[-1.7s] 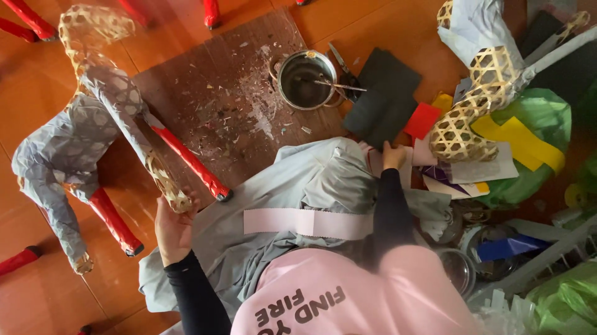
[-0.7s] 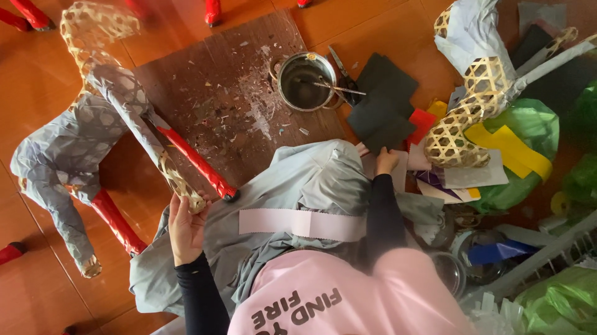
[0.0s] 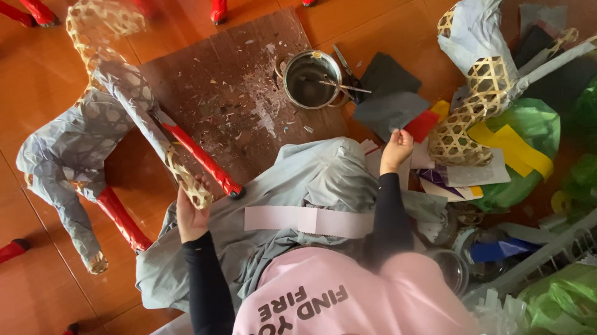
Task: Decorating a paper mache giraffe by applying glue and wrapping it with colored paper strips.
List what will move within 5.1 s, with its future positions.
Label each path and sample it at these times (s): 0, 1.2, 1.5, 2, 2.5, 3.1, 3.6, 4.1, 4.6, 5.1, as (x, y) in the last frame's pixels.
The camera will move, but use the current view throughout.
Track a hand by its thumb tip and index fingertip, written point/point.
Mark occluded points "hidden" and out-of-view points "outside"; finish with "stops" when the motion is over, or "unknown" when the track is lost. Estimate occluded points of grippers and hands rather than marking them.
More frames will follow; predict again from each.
paper mache giraffe with red legs: (97, 118) (94, 125) (96, 123) (100, 120) (100, 122) (29, 220) stops
dark gray paper sheet: (390, 112) (303, 104) (300, 104) (288, 115) (274, 125) (259, 142) (259, 162) (241, 176) (228, 180) (205, 190)
left hand: (180, 183)/(193, 176) (198, 178)/(200, 176) (197, 178)/(200, 179) (197, 178)/(200, 180) (198, 182)/(202, 183) (242, 182)/(248, 170) (247, 184)/(246, 175) (227, 202)/(226, 193) (207, 207)/(220, 194) (214, 199)/(209, 186)
right hand: (397, 128)/(398, 130) (323, 130)/(326, 132) (321, 130)/(325, 132) (304, 137)/(308, 138) (292, 143)/(297, 143) (283, 149)/(282, 149) (287, 154)/(282, 156) (265, 167)/(259, 157) (248, 208)/(224, 193) (213, 183)/(217, 176)

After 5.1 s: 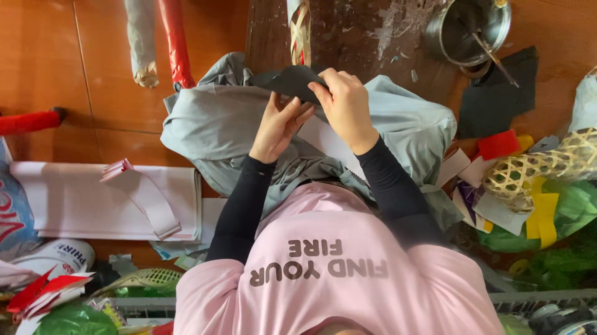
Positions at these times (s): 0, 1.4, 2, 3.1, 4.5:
paper mache giraffe with red legs: (142, 19) outside outside outside outside
dark gray paper sheet: (291, 82) (311, 94) (327, 95) (311, 76) (305, 79)
left hand: (294, 98)/(293, 78) (314, 67)/(316, 54) (312, 68)/(311, 58) (305, 61)/(312, 54) (313, 74)/(313, 57)
right hand: (313, 84)/(322, 80) (314, 68)/(317, 69) (359, 116)/(365, 92) (320, 61)/(335, 41) (318, 98)/(336, 62)

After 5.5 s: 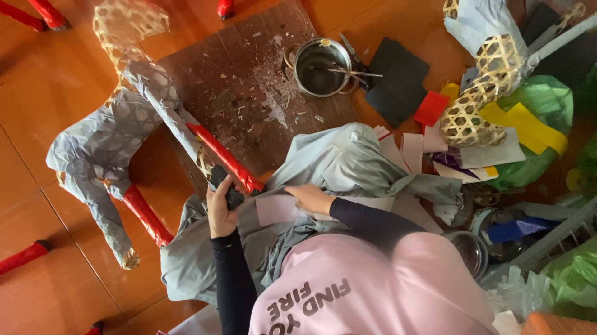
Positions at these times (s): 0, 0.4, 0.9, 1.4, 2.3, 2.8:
red paper strip with white back: (322, 207) (306, 173) (338, 67) (354, 109) (370, 124) (306, 132)
left hand: (228, 175)/(225, 175) (228, 175)/(225, 174) (225, 176)/(225, 177) (227, 176)/(227, 176) (226, 174)/(226, 174) (216, 176)/(224, 169)
right hand: (297, 205)/(286, 190) (291, 154)/(290, 152) (333, 22)/(336, 23) (317, 99)/(319, 97) (305, 90)/(305, 87) (225, 168)/(203, 159)

